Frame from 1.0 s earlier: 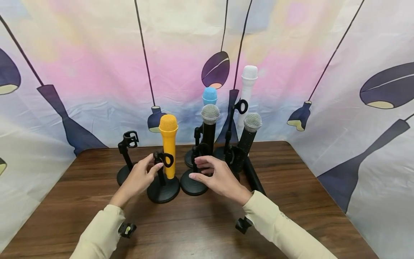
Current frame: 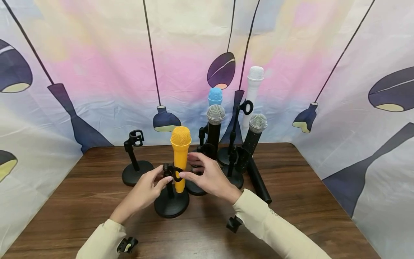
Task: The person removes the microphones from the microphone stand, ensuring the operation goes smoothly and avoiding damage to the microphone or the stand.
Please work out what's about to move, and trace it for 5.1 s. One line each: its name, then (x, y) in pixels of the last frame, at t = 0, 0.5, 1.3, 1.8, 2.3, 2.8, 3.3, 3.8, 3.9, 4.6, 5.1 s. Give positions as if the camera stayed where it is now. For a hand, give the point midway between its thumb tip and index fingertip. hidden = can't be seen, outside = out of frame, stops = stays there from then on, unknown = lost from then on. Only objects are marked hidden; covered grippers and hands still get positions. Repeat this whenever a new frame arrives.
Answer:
yellow microphone: (180, 158) (186, 163) (196, 167) (205, 168) (213, 170) (216, 169) (216, 169) (216, 168) stops
black round-base microphone stand: (171, 193) (175, 198) (183, 203) (189, 204) (197, 205) stops
left hand: (167, 176) (171, 179) (180, 189) (190, 186) (196, 190) stops
right hand: (177, 165) (174, 171) (185, 176) (193, 176) (202, 177) (205, 176) (206, 174) (207, 174) (207, 173) stops

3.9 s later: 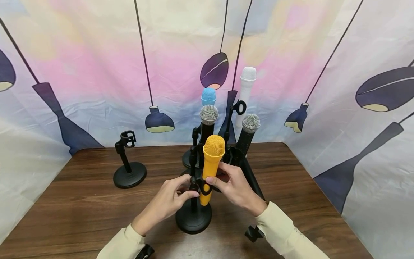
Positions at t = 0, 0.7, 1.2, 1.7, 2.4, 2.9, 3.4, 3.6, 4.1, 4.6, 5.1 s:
yellow microphone: (210, 168) (211, 166) (211, 166) (212, 164) (212, 162) (212, 160) (212, 158) (213, 156) (214, 154) (214, 151) (215, 149)

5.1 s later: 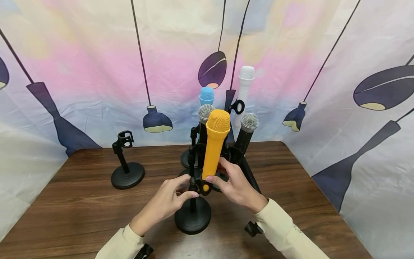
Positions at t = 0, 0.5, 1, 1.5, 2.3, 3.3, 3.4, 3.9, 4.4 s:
yellow microphone: (213, 149) (215, 147) (213, 147) (212, 145) (219, 135) (223, 133) (225, 132) (230, 133) (240, 134)
black round-base microphone stand: (193, 206) (193, 206) (192, 206) (192, 206) (192, 206) (191, 205) (189, 205) (179, 203) (165, 202)
left hand: (190, 193) (191, 193) (191, 193) (190, 194) (189, 194) (189, 193) (186, 193) (175, 192) (158, 190)
right hand: (201, 171) (202, 172) (201, 173) (201, 171) (205, 163) (208, 161) (209, 161) (217, 161) (229, 161)

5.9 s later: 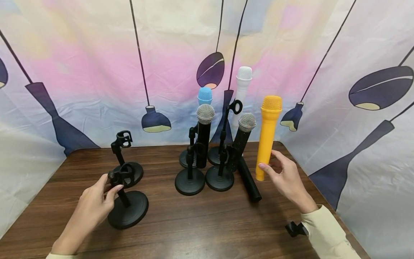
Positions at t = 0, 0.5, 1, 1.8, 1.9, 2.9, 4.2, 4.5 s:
yellow microphone: (267, 137) (267, 142) (266, 149) (259, 163) (258, 165) (256, 171) stops
black round-base microphone stand: (124, 198) (116, 198) (111, 197) (107, 195) stops
left hand: (112, 185) (103, 183) (97, 182) (93, 181) (93, 181) (92, 183) (92, 184) (100, 196)
right hand: (256, 159) (260, 160) (261, 164) (258, 176) (257, 177) (255, 181) (255, 181) (258, 178)

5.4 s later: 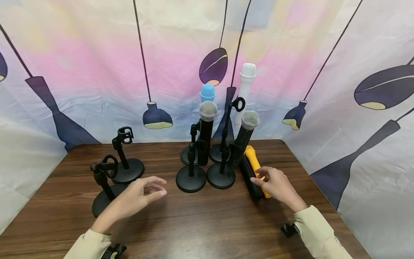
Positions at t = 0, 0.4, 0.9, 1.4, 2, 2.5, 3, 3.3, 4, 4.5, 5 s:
black microphone with silver mesh head: (206, 132) (206, 132) (206, 132) (206, 132) (206, 132) (205, 132) (204, 133) (203, 134) (201, 137) (200, 140) (199, 142)
black round-base microphone stand: (191, 169) (191, 169) (191, 169) (191, 169) (191, 170) (191, 170) (190, 172) (189, 174) (187, 177) (186, 180) (185, 183)
left hand: (161, 188) (173, 169) (182, 155) (188, 148) (190, 150) (190, 150) (188, 153) (187, 154) (186, 158) (185, 162) (184, 165)
right hand: (249, 177) (239, 179) (223, 179) (209, 169) (203, 155) (200, 141) (197, 142) (196, 143) (194, 146) (193, 149) (192, 152)

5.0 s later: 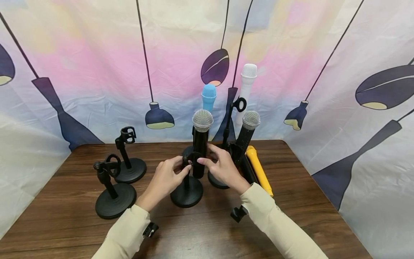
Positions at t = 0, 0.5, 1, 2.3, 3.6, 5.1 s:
black microphone with silver mesh head: (201, 142) (200, 143) (201, 143) (201, 141) (201, 138) (203, 133)
left hand: (186, 165) (185, 162) (189, 155) (189, 156) stops

